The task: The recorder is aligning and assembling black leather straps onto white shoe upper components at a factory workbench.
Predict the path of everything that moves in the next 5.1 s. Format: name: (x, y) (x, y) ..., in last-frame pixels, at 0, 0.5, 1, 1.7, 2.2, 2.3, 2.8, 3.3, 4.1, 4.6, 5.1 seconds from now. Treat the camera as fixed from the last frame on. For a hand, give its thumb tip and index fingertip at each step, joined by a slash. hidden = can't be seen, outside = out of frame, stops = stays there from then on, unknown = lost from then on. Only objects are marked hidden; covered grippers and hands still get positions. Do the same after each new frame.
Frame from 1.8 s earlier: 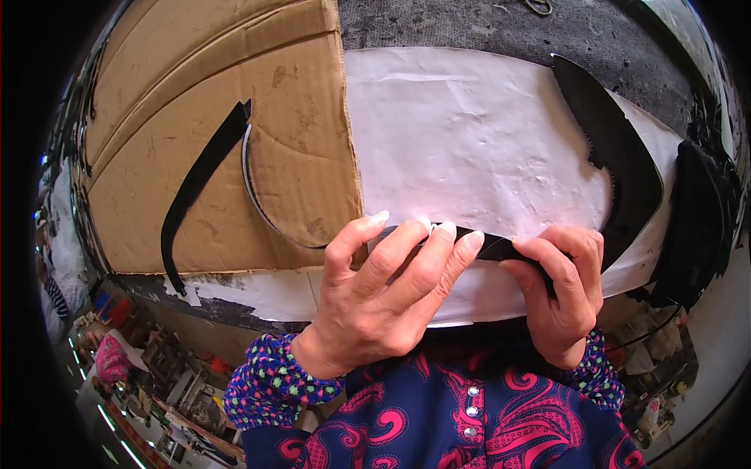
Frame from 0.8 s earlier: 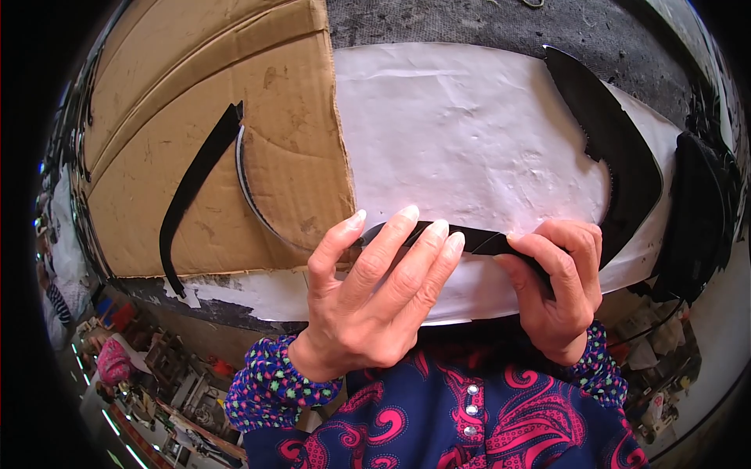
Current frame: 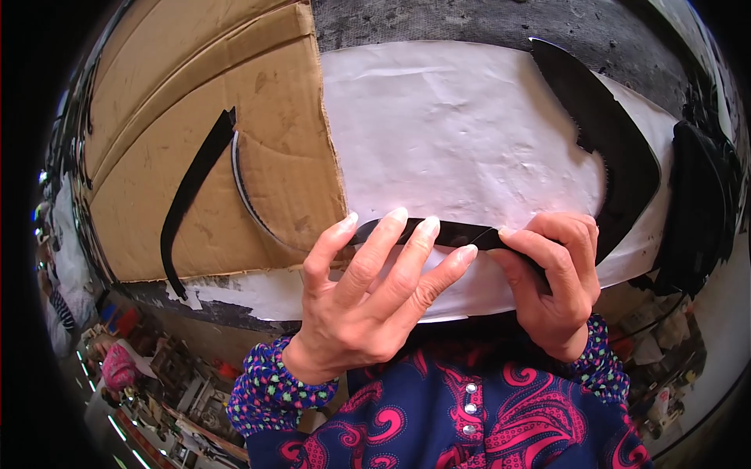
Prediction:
black leather shoe upper with long strap: (628, 190) (624, 194) (626, 201) (626, 205) (626, 218) (622, 224) (625, 217) (665, 185) stops
left hand: (422, 279)/(450, 246) (420, 274)/(450, 247) (412, 272)/(449, 242) (423, 268)/(452, 239) (422, 272)/(455, 238) (420, 272)/(453, 237) (405, 273)/(427, 240) (427, 256)/(434, 227) (227, 389)/(227, 394) (221, 409)/(215, 402) (244, 380)/(238, 375)
right hand: (493, 255)/(512, 231) (486, 258)/(506, 232) (490, 252)/(505, 223) (483, 214)/(511, 174) (494, 201)/(516, 169) (507, 197)/(522, 168) (471, 107)/(456, 43) (459, 105)/(446, 62) (453, 138)/(440, 85) (217, 368)/(188, 369) (82, 370)/(82, 376)

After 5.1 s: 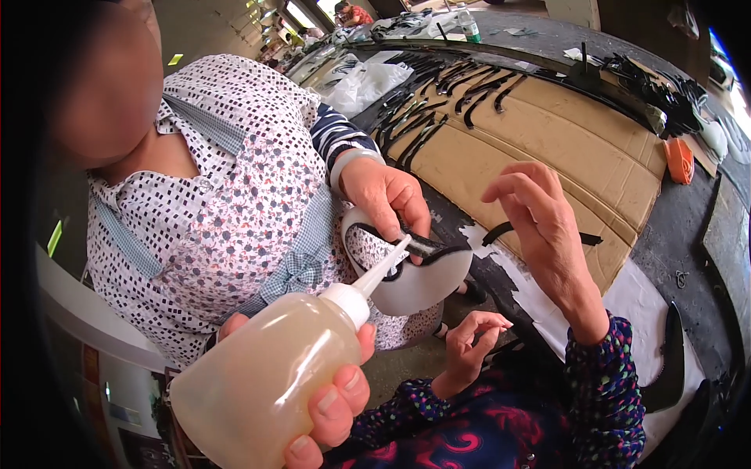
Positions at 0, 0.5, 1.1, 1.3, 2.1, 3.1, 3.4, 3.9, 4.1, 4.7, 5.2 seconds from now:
left hand: (494, 328)/(499, 323) (505, 329)/(511, 325) (507, 325)/(512, 322) (506, 324)/(510, 321) (548, 255)/(549, 243) (563, 234)/(558, 216) (558, 240)/(555, 225) (557, 264)/(563, 253) (558, 271)/(567, 261) (493, 344)/(499, 344) (530, 306)/(534, 305)
right hand: (502, 212)/(487, 207) (535, 261)/(524, 256) (445, 226)/(430, 233) (439, 232)/(426, 240) (648, 342)/(652, 335) (596, 280)/(608, 259) (588, 276)/(597, 256) (587, 273)/(594, 257) (587, 272)/(595, 256) (596, 272)/(597, 262) (596, 273)/(598, 265)

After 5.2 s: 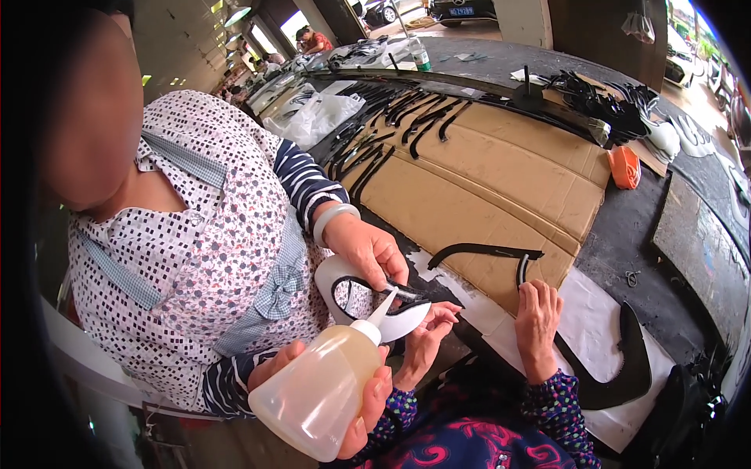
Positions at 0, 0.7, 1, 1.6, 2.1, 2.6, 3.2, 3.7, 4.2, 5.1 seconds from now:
translucent glue squeeze bottle: (319, 387) (319, 387) (319, 387) (319, 387) (319, 387) (319, 387) (471, 382) (557, 381) (569, 362) (509, 353)
looped white shoe upper with black trim: (366, 299) (366, 299) (366, 299) (366, 299) (366, 299) (366, 299) (411, 300) (456, 340) (466, 334) (451, 330)
left hand: (448, 323)/(451, 321) (442, 335)/(434, 306) (474, 307)/(475, 285) (339, 341)/(335, 307) (351, 288)/(369, 267) (302, 318)/(369, 305) (482, 289)/(519, 309) (530, 354)/(560, 355) (466, 335)/(487, 336) (427, 307)/(444, 293)
right hand: (523, 294)/(524, 287) (482, 309)/(486, 299) (561, 325)/(562, 321) (441, 325)/(442, 319) (335, 438)/(367, 399) (321, 417)/(307, 383) (469, 389)/(515, 423) (558, 424)/(614, 384) (580, 393)/(616, 349) (504, 383)/(539, 360)

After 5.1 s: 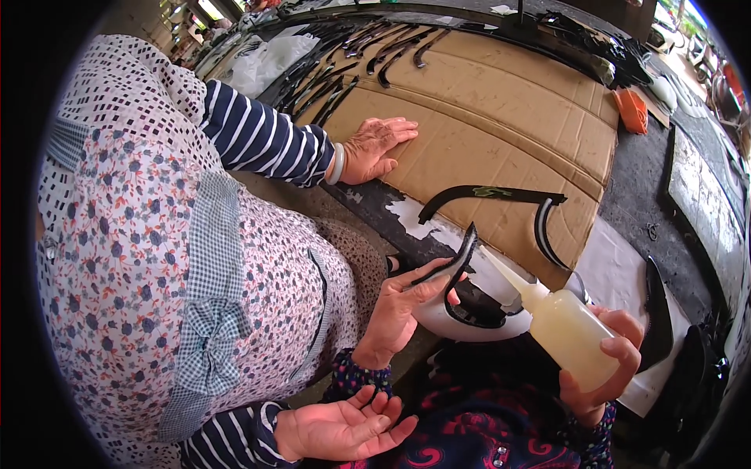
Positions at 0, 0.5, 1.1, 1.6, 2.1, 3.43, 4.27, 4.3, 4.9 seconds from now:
black leather shoe upper with long strap: (657, 334) (657, 334) (657, 334) (657, 334) (657, 334) (657, 334) (657, 334) (657, 334) (690, 303)
curved black leather strap: (488, 192) (488, 192) (488, 192) (488, 192) (488, 192) (488, 192) (544, 188) (546, 187) (556, 197)
translucent glue squeeze bottle: (571, 335) (555, 335) (544, 346) (547, 358) (543, 355) (592, 405) (592, 405) (592, 405) hidden
looped white shoe upper with black trim: (467, 305) (454, 305) (443, 311) (441, 314) (426, 309) (159, 215) (159, 215) (159, 215) hidden
left hand: (436, 280)/(451, 257) (427, 281)/(439, 260) (417, 288)/(429, 266) (410, 289)/(427, 271) (412, 310)/(425, 289) (377, 285)/(347, 282) (547, 192)/(542, 181) (547, 191)/(541, 180) (602, 278)/(614, 266)
right hand: (556, 369)/(605, 339) (541, 375)/(588, 336) (529, 372)/(578, 352) (528, 373)/(582, 354) (524, 365)/(576, 329) (567, 274)/(583, 249) (629, 296)/(640, 282) (627, 297)/(638, 282) (622, 298)/(633, 285)

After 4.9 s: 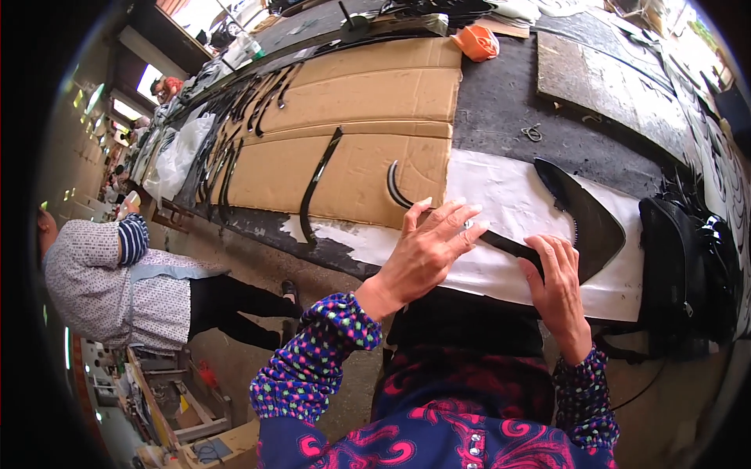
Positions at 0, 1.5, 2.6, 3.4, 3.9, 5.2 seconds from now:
black leather shoe upper with long strap: (596, 240) outside hidden hidden hidden hidden
curved black leather strap: (316, 179) (318, 149) (295, 128) (345, 92) (379, 151) (366, 194)
left hand: (465, 247)/(479, 224) (327, 182)/(328, 160) (318, 148)/(320, 120) (313, 136)/(340, 107) (362, 177)/(381, 159) (371, 225)/(396, 209)
right hand: (529, 264)/(535, 240) outside (497, 160)/(484, 118) (718, 205)/(718, 203) (689, 127)/(692, 117) (610, 63)/(612, 69)

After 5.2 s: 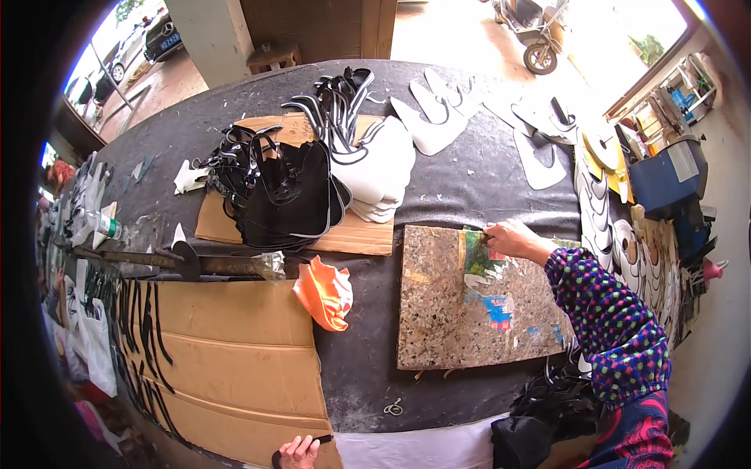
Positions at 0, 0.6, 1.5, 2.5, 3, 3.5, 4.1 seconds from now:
bunch of flat white shoe uppers with black trim: (435, 116) (435, 116) (435, 116) (437, 129) (439, 119) (480, 110) (475, 352)
left hand: (308, 452)/(318, 441) (395, 389)/(409, 372) (450, 336)/(455, 313) (455, 336)/(460, 312) (451, 338)/(458, 313) (448, 328)/(453, 308) (413, 318)/(416, 306)
right hand: (490, 242)/(491, 241) (474, 190)/(475, 185) (436, 118)/(453, 86) (468, 102)/(489, 106) (456, 102)/(464, 104) (488, 107)/(491, 105) (552, 262)/(557, 262)

